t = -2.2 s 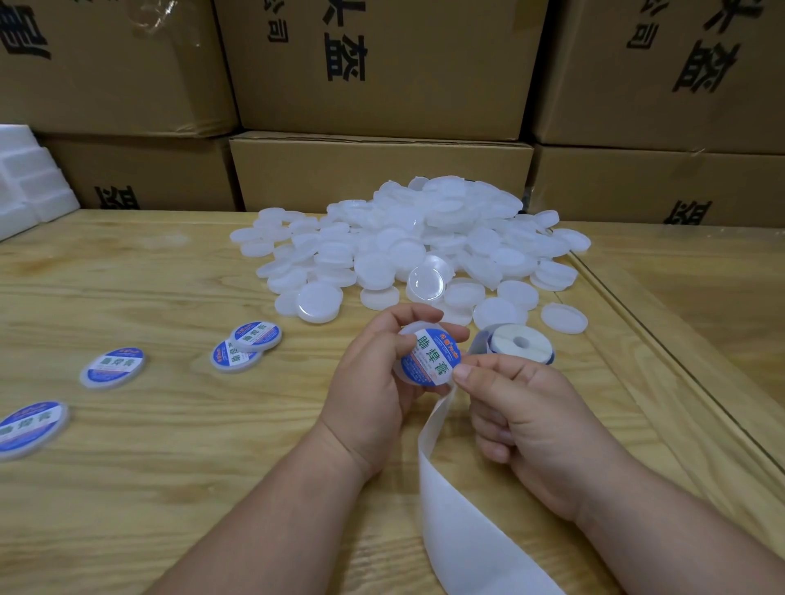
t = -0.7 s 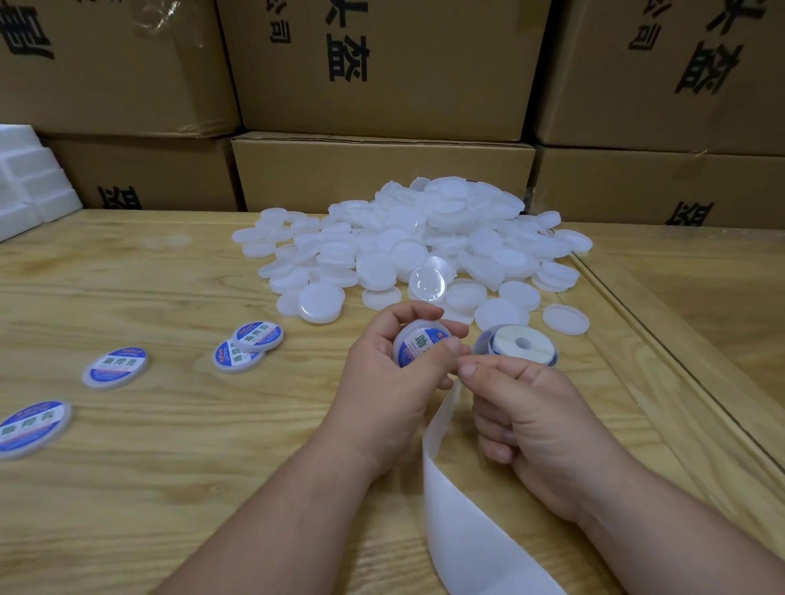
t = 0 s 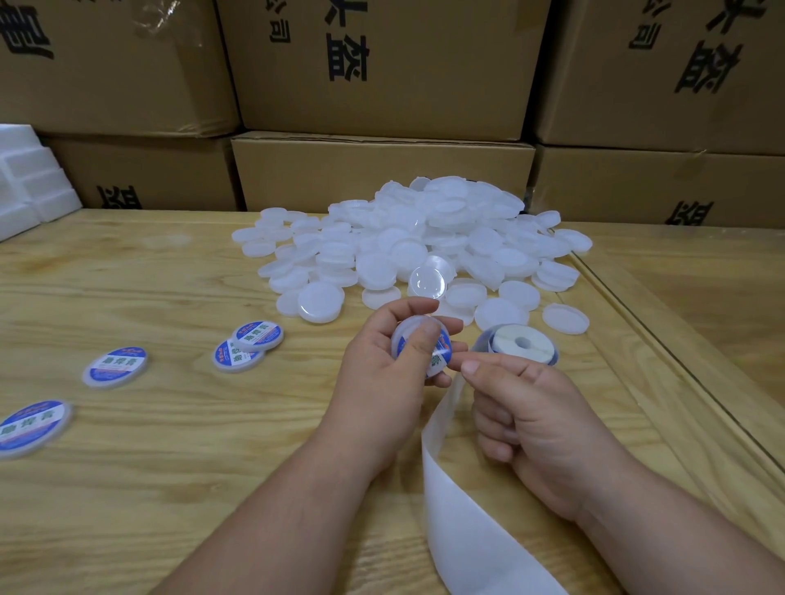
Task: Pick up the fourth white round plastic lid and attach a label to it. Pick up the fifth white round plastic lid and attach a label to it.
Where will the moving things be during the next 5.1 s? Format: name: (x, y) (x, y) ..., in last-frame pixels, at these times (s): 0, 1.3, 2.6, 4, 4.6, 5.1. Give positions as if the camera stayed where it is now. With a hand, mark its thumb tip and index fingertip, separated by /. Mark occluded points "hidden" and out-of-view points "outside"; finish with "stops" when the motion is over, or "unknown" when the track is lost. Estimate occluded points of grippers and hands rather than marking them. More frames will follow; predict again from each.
white round plastic lid: (421, 345) (284, 292) (239, 342) stops
white round plastic lid: hidden hidden (415, 354) (436, 357) (439, 356) (424, 345)
left hand: (430, 322)/(435, 305) (294, 296)/(280, 270) (419, 362)/(409, 317) (460, 349)/(480, 343) (479, 356)/(477, 324) (440, 341)/(456, 326)
right hand: (457, 367)/(438, 364) (472, 369)/(449, 371) (442, 370)/(435, 354) (484, 382)/(462, 353) (477, 385)/(455, 370) (497, 391)/(471, 354)

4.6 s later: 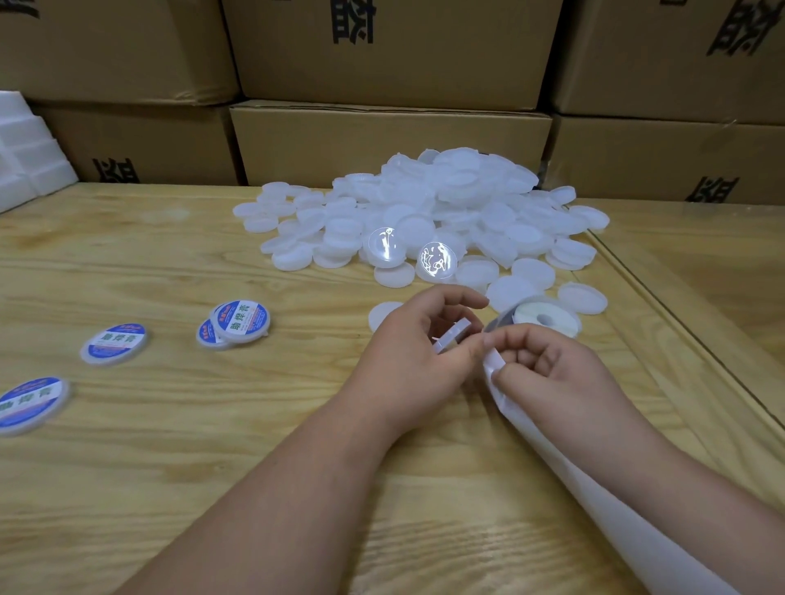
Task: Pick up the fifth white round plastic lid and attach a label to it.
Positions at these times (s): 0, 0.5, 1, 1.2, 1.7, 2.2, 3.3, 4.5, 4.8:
white round plastic lid: (451, 335) (435, 323) (422, 316) (421, 313) (431, 321) (423, 306) (448, 326) (327, 284) (268, 300)
label roll with backing strip: (545, 321) (540, 317) (529, 322) stops
round blue and white label: hidden hidden (470, 318) (474, 311) (497, 317) (488, 306) (452, 328) (327, 284) (268, 300)
left hand: (495, 335)/(493, 300) (452, 319)/(471, 303) (440, 306)/(461, 281) (439, 299)/(467, 284) (461, 300)/(484, 291) (407, 274)/(434, 269) (442, 321)/(473, 297) (349, 268)/(352, 266) (299, 266)/(324, 262)
right hand: (492, 366)/(469, 349) (513, 372)/(486, 333) (513, 324)/(526, 359) (506, 323)/(504, 353) (516, 319)/(531, 348) (518, 326)/(516, 338) (479, 337)/(473, 352) (491, 338)/(486, 368) (499, 333)/(478, 351)

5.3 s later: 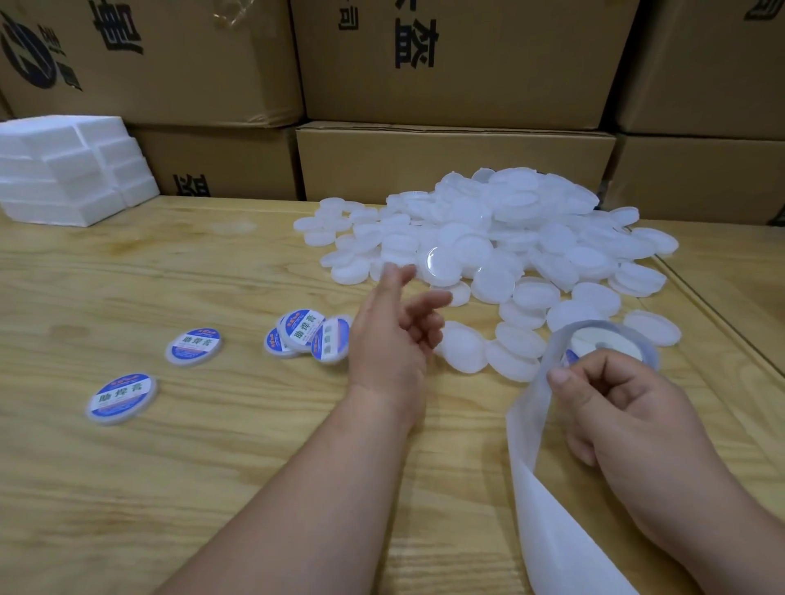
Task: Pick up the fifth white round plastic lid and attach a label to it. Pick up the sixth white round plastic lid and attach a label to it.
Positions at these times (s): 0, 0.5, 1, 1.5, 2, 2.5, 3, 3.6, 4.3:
white round plastic lid: (464, 348) (471, 346) (504, 341) (526, 379) (565, 403) (533, 375) (567, 426) (546, 400) (520, 380)
label roll with backing strip: (605, 348) (605, 348) (605, 348) (613, 351) (631, 342) (617, 344) stops
left hand: (395, 264)/(418, 273) (488, 346)/(457, 309) (518, 331)/(509, 328) (542, 382)/(569, 306) (569, 405)/(617, 353) (583, 385)/(573, 346) (583, 430)/(610, 408) (579, 400)/(602, 391) (545, 374)/(565, 368)
right hand: (557, 375)/(566, 404) (572, 361)/(604, 395) (617, 386)/(584, 419) (620, 403)/(569, 403) (593, 343)/(586, 385) (580, 370)/(577, 393) (600, 351)/(609, 384) (568, 387)/(572, 401) (570, 408)/(564, 405)

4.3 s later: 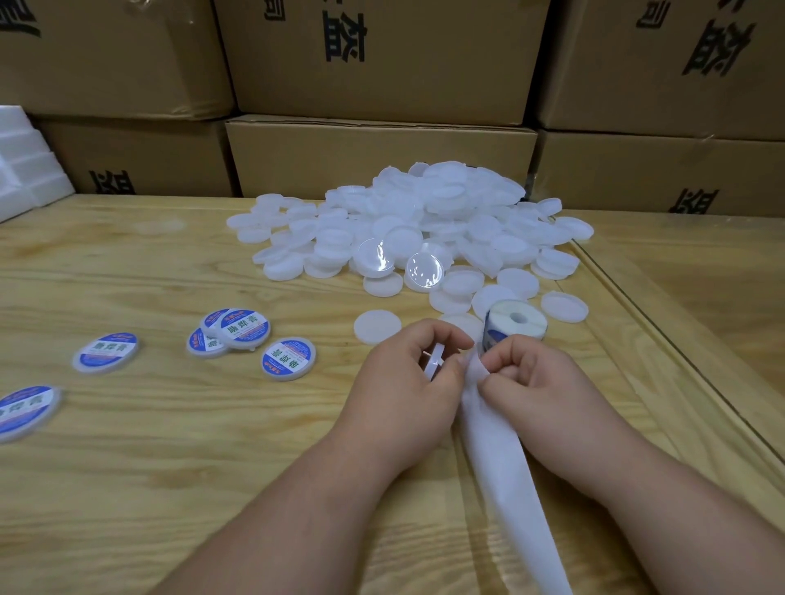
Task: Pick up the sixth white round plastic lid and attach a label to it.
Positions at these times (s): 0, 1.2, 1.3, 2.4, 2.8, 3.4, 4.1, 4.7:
white round plastic lid: (434, 361) (402, 342) (402, 342) (434, 344) (443, 343) (444, 344) (388, 323) (349, 308)
round blue and white label: hidden (459, 345) (460, 341) (463, 333) (448, 341) (446, 344) (391, 323) (346, 308)
left hand: (459, 353)/(473, 346) (424, 344)/(449, 339) (425, 344)/(450, 340) (427, 336)/(456, 297) (430, 340)/(461, 300) (435, 332)/(467, 301) (383, 283)/(397, 280) (364, 281)/(355, 281)
right hand: (481, 383)/(476, 381) (481, 355)/(481, 340) (482, 353)/(483, 340) (491, 341)/(485, 355) (478, 342)/(461, 352) (471, 343)/(461, 357) (476, 348)/(463, 344) (481, 350)/(469, 351)

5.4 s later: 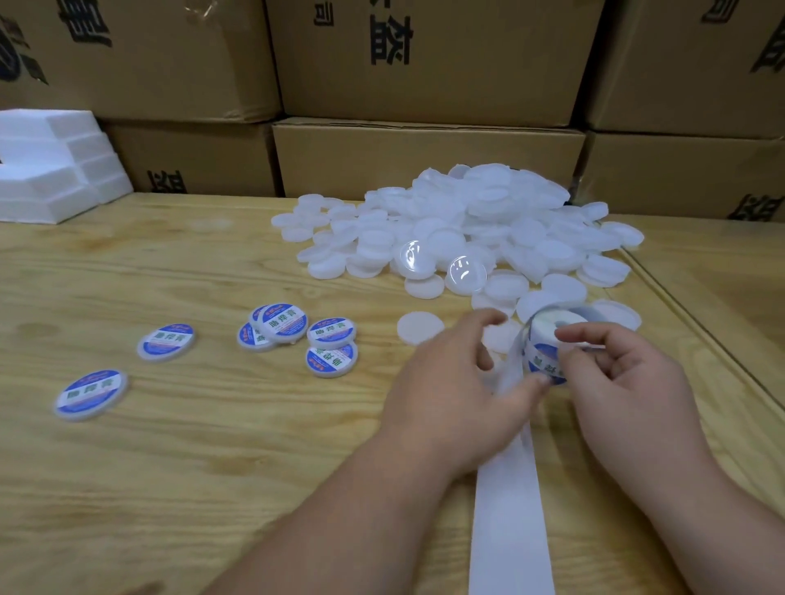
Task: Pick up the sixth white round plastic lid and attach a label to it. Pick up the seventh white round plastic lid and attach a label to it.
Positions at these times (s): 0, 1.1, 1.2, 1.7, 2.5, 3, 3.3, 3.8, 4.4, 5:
white round plastic lid: (482, 370) (482, 370) (478, 366) (463, 346) (457, 337) (474, 347) (488, 364) (487, 365) (432, 332) (449, 338)
label roll with backing strip: (558, 337) (552, 319) (552, 319) (553, 322) stops
round blue and white label: hidden (531, 381) (527, 384) (528, 388) (525, 383) (516, 365) (509, 360) (497, 350) (482, 338) (505, 344)
left hand: (543, 372)/(510, 314) (509, 357)/(522, 341) (494, 360)/(473, 320) (470, 353)/(466, 323) (491, 340)/(469, 285) (490, 348)/(492, 339) (530, 364)/(525, 334) (529, 367)/(532, 346) (452, 337)/(470, 319) (473, 339)/(498, 336)
right hand: (566, 348)/(555, 341) (537, 360)/(537, 333) (533, 362)/(532, 336) (537, 368)/(546, 349) (530, 383)/(542, 405) (527, 378)/(527, 391) (520, 375)/(518, 377) (522, 384)/(514, 379) (559, 394)/(529, 371) (536, 361)/(536, 352)

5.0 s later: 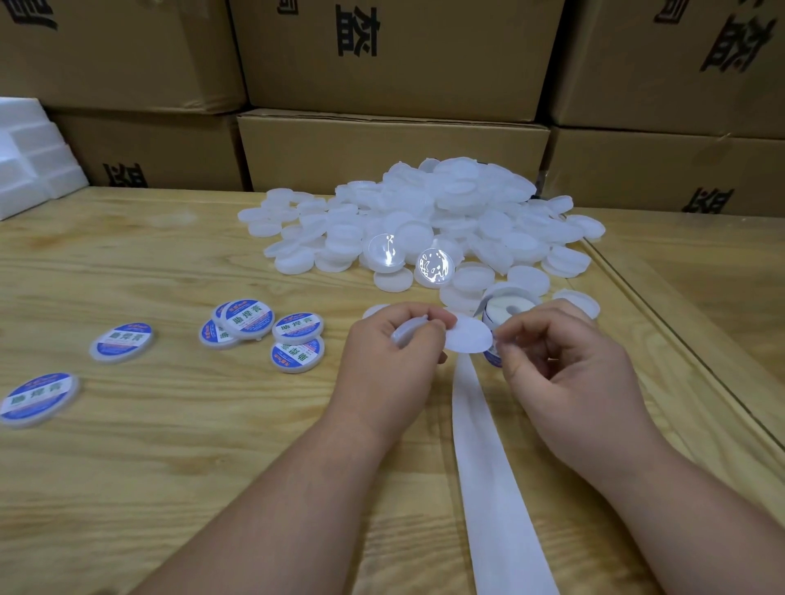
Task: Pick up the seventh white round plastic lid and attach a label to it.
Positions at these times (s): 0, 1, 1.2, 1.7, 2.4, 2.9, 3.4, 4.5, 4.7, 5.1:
white round plastic lid: (410, 329) (433, 337) (441, 342) (447, 344) (422, 328) (407, 316) (335, 292) (274, 344) stops
white round plastic lid: (377, 313) (377, 313) (377, 313) (377, 313) (377, 313) hidden hidden (383, 313) (416, 342) (420, 352)
round blue and white label: (466, 334) (474, 339) (458, 343) (452, 346) (423, 328) (408, 316) (335, 292) (274, 343) stops
left hand: (435, 329)/(459, 326) (413, 306)/(455, 305) (429, 324)/(459, 310) (439, 335)/(464, 313) (433, 346)/(439, 300) (372, 278)/(413, 290) (359, 278)/(383, 282) (419, 337)/(420, 300) (429, 337)/(422, 300) (440, 349)/(436, 297)
right hand: (497, 350)/(494, 340) (499, 353)/(501, 364) (482, 354)/(484, 370) (479, 354)/(472, 367) (487, 354)/(457, 348) (491, 356)/(472, 356) (491, 355)/(472, 359) (471, 367)/(460, 353) (479, 358)/(469, 348) (458, 387)/(454, 386)

